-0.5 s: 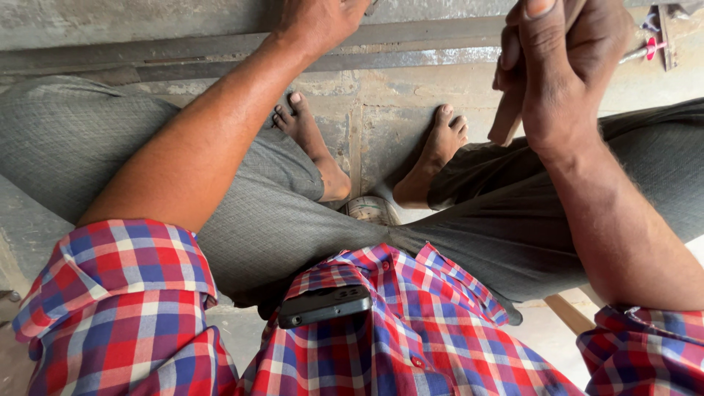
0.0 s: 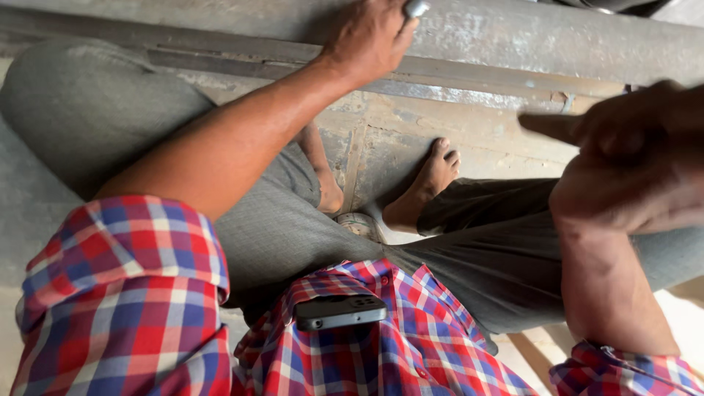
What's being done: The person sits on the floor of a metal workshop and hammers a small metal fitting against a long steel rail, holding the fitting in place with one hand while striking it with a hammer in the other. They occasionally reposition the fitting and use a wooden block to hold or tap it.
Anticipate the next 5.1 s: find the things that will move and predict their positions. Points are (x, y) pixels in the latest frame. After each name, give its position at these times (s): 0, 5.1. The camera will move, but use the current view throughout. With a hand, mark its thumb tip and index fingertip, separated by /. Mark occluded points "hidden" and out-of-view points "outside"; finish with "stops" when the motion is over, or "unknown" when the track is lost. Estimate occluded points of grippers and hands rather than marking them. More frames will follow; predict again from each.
wooden-handled hammer: (627, 126) (495, 87)
right hand: (649, 97)/(595, 102) (465, 79)/(472, 92)

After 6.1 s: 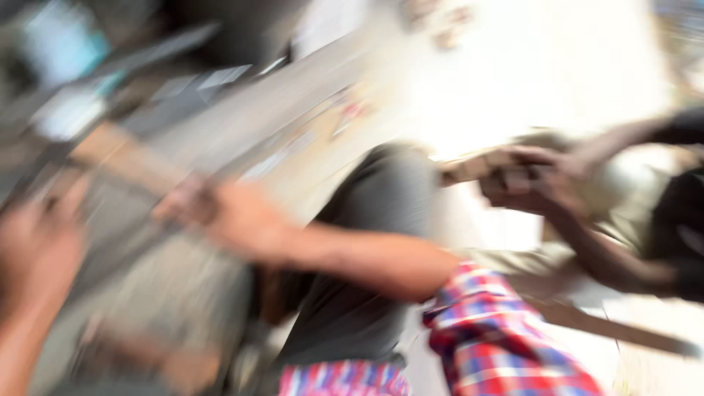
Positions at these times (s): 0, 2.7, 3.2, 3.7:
wooden-handled hammer: (181, 192) (239, 174) (196, 188) (213, 195)
right hand: (179, 226)/(163, 208) (216, 176)/(224, 181) (154, 205)/(172, 192) (173, 194)/(198, 203)

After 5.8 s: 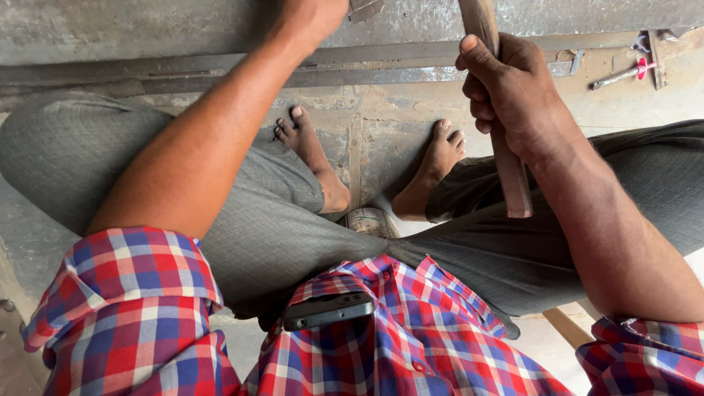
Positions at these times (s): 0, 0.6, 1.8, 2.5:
wooden-handled hammer: (491, 77) (496, 72) (499, 50) (623, 72)
flat metal fitting: (365, 8) (375, 0) outside hidden
right hand: (466, 40)/(462, 72) (468, 32)/(466, 64) (466, 43)/(478, 64) (529, 46)/(525, 78)

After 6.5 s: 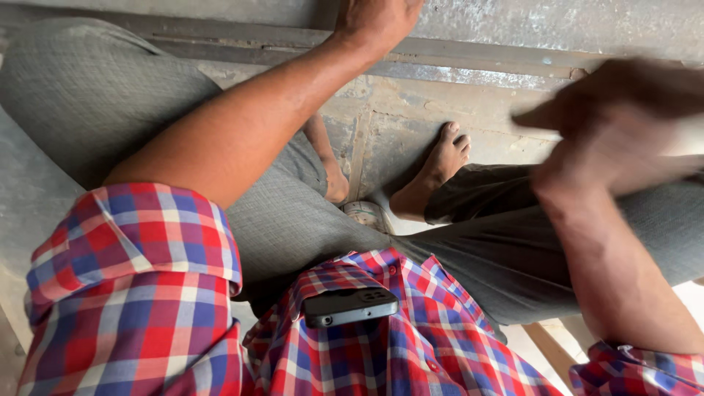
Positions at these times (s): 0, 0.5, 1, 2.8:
wooden-handled hammer: (616, 105) (553, 88) outside (541, 53)
right hand: (528, 73)/(543, 81) (530, 57)/(523, 83) (690, 85)/(653, 53) (523, 67)/(536, 84)

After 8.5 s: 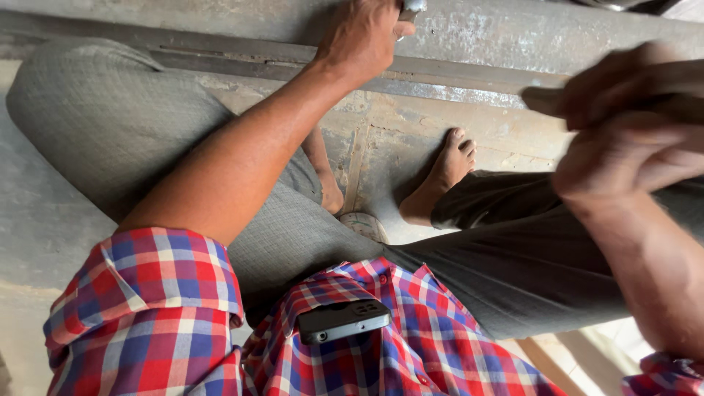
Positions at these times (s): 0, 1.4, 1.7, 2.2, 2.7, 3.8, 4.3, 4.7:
wooden-handled hammer: (638, 105) (471, 126) (496, 125) (496, 120) (492, 121) (491, 124) (476, 122) (473, 119)
small steel block: (412, 7) (370, 15) outside (377, 16) outside outside outside outside
left hand: (412, 19)/(402, 2) (385, 51)/outside (413, 23)/outside (386, 47)/outside (370, 21)/outside outside (367, 15)/outside outside/(332, 3)
right hand: (573, 54)/(562, 76) (448, 85)/(446, 115) (475, 72)/(473, 98) (466, 73)/(462, 103) (466, 75)/(462, 107) (462, 76)/(459, 106) (450, 86)/(459, 125) (448, 84)/(449, 122)

